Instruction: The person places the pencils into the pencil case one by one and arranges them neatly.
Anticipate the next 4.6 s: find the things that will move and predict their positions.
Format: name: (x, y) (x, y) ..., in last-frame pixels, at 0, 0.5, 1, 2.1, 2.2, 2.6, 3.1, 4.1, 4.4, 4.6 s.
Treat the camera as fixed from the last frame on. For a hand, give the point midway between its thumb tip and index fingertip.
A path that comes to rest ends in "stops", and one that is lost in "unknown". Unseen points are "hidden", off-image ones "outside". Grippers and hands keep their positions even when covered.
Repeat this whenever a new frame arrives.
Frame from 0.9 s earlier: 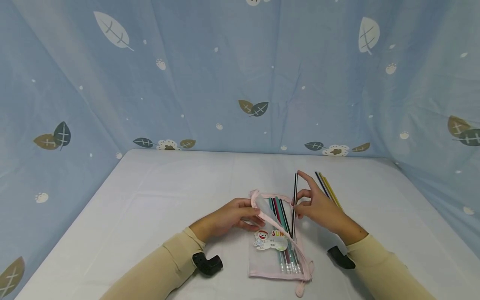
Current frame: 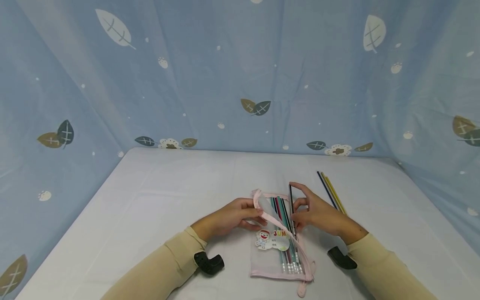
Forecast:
black striped pencil: (293, 217) (291, 226) (289, 229) stops
right hand: (289, 201) (286, 206) (284, 208) (282, 211) (281, 211) (289, 202) (308, 189) (321, 189) (323, 191) (323, 193)

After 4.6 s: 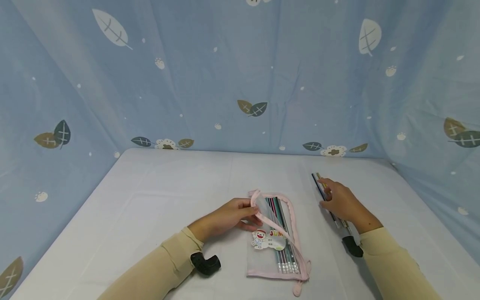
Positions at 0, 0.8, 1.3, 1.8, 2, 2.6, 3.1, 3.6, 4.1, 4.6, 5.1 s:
dark blue pencil: (325, 200) (320, 198) (314, 193) (309, 190) (308, 191) (298, 195) (292, 201) (289, 207) (286, 212) (285, 217) (284, 220)
right hand: (319, 193) (321, 194) (314, 186) (311, 179) (310, 178) (302, 180) (294, 187) (289, 188) (284, 193) (282, 198) (280, 201)

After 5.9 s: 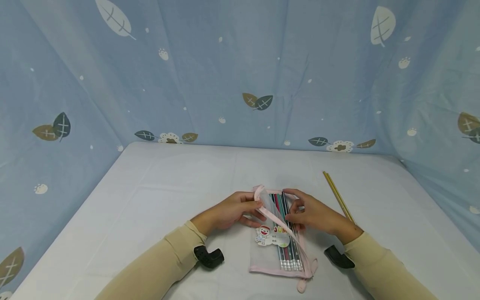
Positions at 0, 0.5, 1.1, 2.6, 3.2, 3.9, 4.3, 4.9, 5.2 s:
yellow pencil: (338, 198) (338, 198) (338, 198) (338, 198) (339, 201) (333, 204) (334, 202) (332, 194) (330, 192)
right hand: (282, 205) (282, 206) (289, 199) (324, 182) (326, 185) (327, 190) (328, 189) (328, 177) (328, 170)

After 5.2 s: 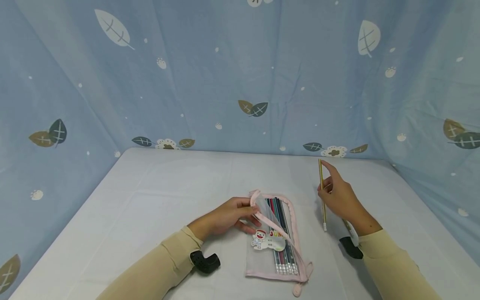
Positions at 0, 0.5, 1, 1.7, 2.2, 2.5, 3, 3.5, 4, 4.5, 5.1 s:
yellow pencil: (323, 196) (316, 194) (313, 190) (299, 198) (294, 204) (292, 207) (289, 211) (287, 217) (285, 222) (285, 224) (284, 227)
right hand: (322, 175) (322, 171) (321, 169) (305, 176) (295, 183) (291, 186) (288, 190) (283, 196) (280, 202) (280, 204) (279, 206)

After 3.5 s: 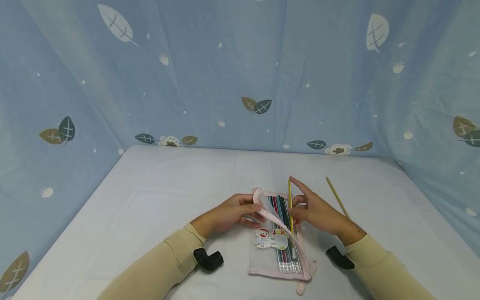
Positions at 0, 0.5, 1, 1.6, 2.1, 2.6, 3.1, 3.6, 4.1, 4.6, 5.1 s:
yellow pencil: (291, 216) (289, 220) (289, 223) (288, 226) (288, 228) stops
right hand: (287, 195) (284, 201) (284, 202) (282, 204) (281, 208) (280, 210) (280, 209) (284, 205) (299, 192) (319, 182) (327, 181)

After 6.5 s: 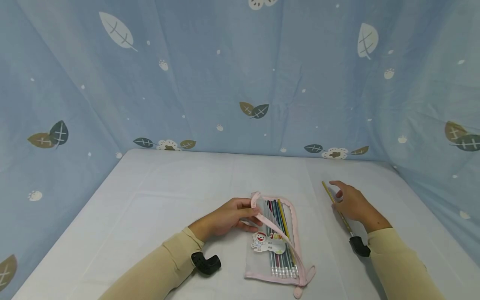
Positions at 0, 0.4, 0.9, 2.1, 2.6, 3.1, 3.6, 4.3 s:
yellow pencil: (337, 208) (337, 208) (335, 206) (319, 206) (310, 200) (301, 203) (295, 208) (288, 218)
right hand: (332, 196) (334, 196) (331, 193) (320, 183) (315, 179) (306, 180) (297, 186) (287, 197)

